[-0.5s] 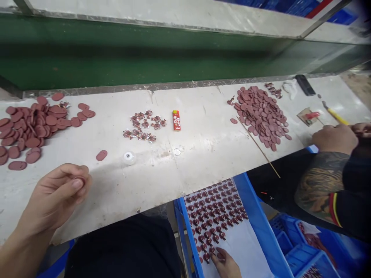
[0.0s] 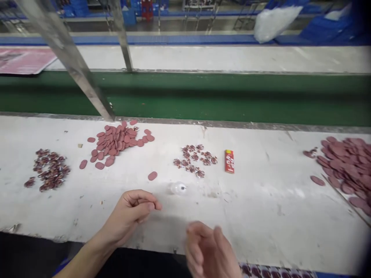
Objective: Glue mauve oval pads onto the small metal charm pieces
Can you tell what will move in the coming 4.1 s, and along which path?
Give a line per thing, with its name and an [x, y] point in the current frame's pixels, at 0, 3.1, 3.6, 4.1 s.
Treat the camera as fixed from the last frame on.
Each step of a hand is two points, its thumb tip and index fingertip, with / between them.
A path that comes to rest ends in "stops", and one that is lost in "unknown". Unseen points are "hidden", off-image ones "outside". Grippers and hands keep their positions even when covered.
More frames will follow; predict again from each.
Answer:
small white glue bottle: [177, 188] hidden [174, 191] [152, 192]
mauve oval pad: hidden [150, 212] [142, 202] [127, 187]
left hand: [157, 203]/[157, 202] [144, 211]/[160, 202] [135, 199]/[149, 191] [123, 185]/[135, 180]

